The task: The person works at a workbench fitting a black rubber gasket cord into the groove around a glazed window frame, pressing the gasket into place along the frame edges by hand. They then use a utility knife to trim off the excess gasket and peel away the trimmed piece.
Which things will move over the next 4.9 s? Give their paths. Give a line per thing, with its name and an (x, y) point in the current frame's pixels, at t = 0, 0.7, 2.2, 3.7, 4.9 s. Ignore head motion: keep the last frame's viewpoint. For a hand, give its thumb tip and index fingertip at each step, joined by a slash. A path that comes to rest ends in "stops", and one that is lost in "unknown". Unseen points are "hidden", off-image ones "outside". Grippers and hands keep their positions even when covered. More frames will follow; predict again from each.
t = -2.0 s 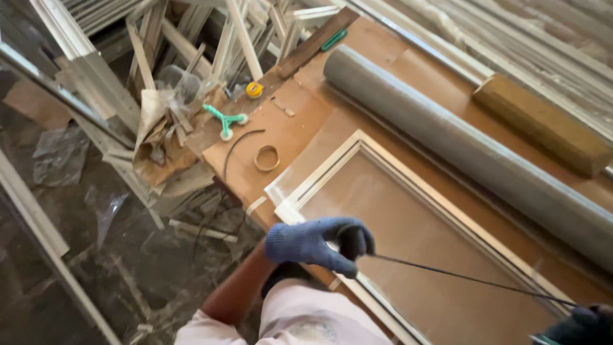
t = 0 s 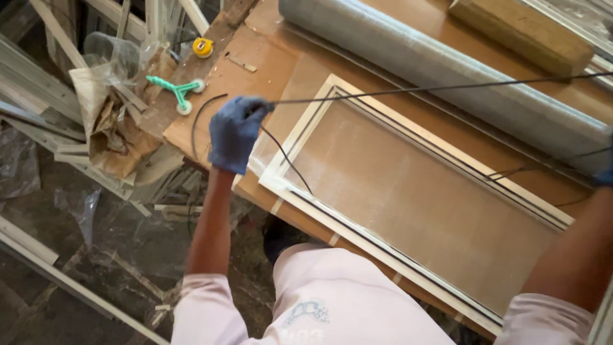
long black rubber gasket cord: (421, 90) (364, 120) (378, 132) (397, 143) (410, 137)
green two-wheel spline roller: hidden hidden (364, 222) (344, 212) (402, 246)
left hand: (267, 111)/(265, 108) (248, 108)/(237, 112) (287, 183)/(281, 179) (283, 192)/(278, 190) (275, 184)/(271, 182)

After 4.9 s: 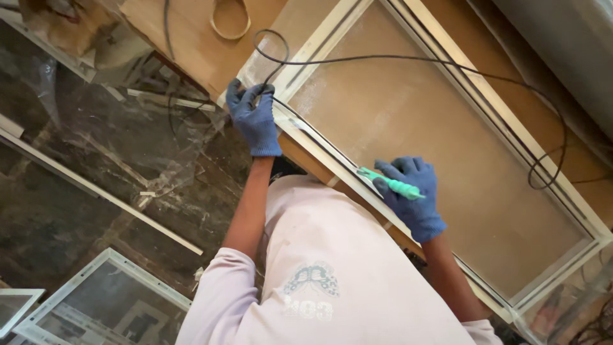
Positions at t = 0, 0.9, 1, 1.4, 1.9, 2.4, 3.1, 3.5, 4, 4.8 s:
long black rubber gasket cord: (441, 61) (453, 54) (453, 54) (453, 54) (453, 54) (453, 54) (453, 54) (453, 56) (387, 92) (388, 21)
green two-wheel spline roller: (393, 184) (384, 105) (354, 97) (374, 84) (350, 107) (348, 110) (326, 87) (371, 113) (559, 207) (352, 122)
left hand: (270, 90)/(265, 87) (389, 224)/(401, 211) (381, 208)/(388, 198) (326, 132)/(324, 118) (324, 158)/(323, 147) (324, 155)/(321, 146) (307, 149)/(306, 139) (322, 127)/(321, 123) (254, 38)/(249, 39) (299, 90)/(287, 96)
right hand: (377, 180)/(379, 166) (371, 109)/(360, 101) (348, 98)/(342, 92) (355, 81)/(349, 82) (330, 119)/(336, 110) (330, 122)/(338, 119) (318, 109)/(323, 108) (360, 126)/(347, 121) (520, 168)/(512, 161) (347, 134)/(350, 126)

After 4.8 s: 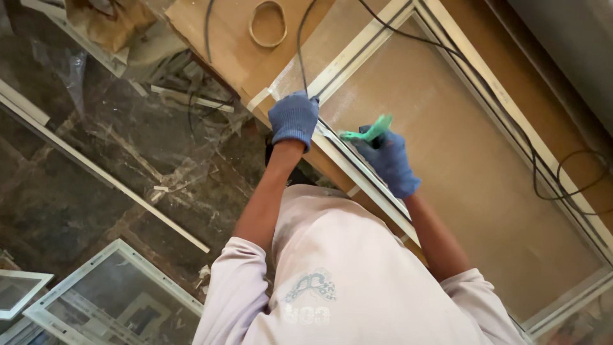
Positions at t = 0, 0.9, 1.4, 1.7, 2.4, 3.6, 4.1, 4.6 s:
long black rubber gasket cord: (412, 35) (423, 51) (426, 51) (422, 44) (425, 44) (424, 51) (416, 53) outside
green two-wheel spline roller: (370, 132) (349, 142) (348, 132) (345, 119) (365, 130) (377, 201) (353, 180) (296, 126)
left hand: (319, 97)/(306, 103) (321, 112)/(312, 109) (325, 109)/(318, 106) (323, 99)/(316, 97) (322, 107)/(320, 99) (276, 94)/(274, 92) (282, 15)/(286, 22) outside
right hand: (363, 144)/(366, 136) (335, 147)/(343, 148) (332, 137)/(338, 138) (330, 126)/(337, 128) (341, 131)/(345, 129) (358, 189)/(355, 181) (339, 164)/(337, 156) (278, 114)/(282, 107)

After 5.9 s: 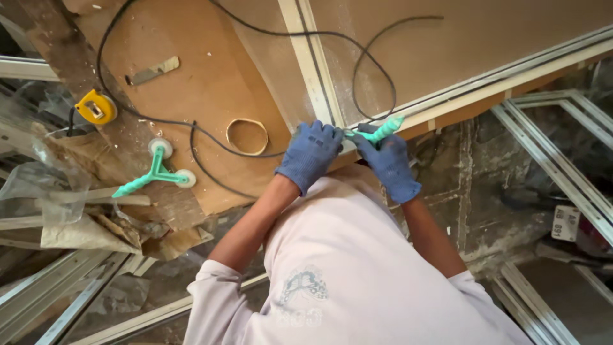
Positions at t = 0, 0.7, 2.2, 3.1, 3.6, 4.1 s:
long black rubber gasket cord: (216, 4) outside (173, 79) (173, 79) (174, 101) (188, 102)
green two-wheel spline roller: (376, 133) (386, 115) (360, 75) (378, 47) (382, 135) (372, 156)
left hand: (338, 148)/(336, 135) (271, 39)/(269, 40) (342, 170)/(342, 153) (333, 163)/(330, 159) (293, 136)/(305, 151) (331, 120)/(324, 113)
right hand: (355, 137)/(357, 131) (368, 123)/(375, 112) (342, 86)/(350, 91) (348, 57)/(352, 61) (370, 137)/(366, 124) (369, 145)/(368, 137)

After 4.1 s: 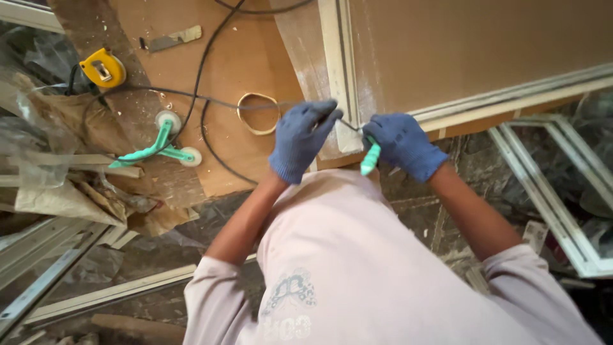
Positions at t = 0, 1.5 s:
long black rubber gasket cord: (199, 77) (209, 89)
green two-wheel spline roller: (371, 155) (366, 140)
left hand: (339, 115)/(332, 106) (353, 63)/(350, 60)
right hand: (369, 144)/(370, 135) (349, 140)/(354, 146)

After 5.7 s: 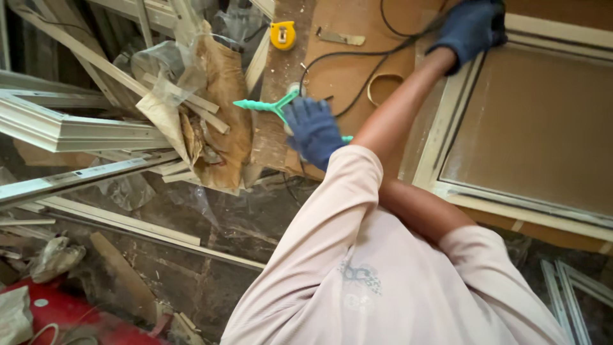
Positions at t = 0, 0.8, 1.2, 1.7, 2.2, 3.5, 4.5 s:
green two-wheel spline roller: (337, 140) (337, 140) (349, 150) (400, 153) (404, 169) (390, 202) (390, 210)
green two-wheel spline roller: (275, 106) (331, 24) (429, 94) (464, 150) (484, 175) (493, 159) (494, 166)
right hand: (293, 138)/(290, 105) (321, 41)/(320, 36) (423, 94)/(407, 84) (445, 166)/(442, 143) (440, 188)/(450, 174) (487, 151)/(464, 149) (489, 160)/(467, 157)

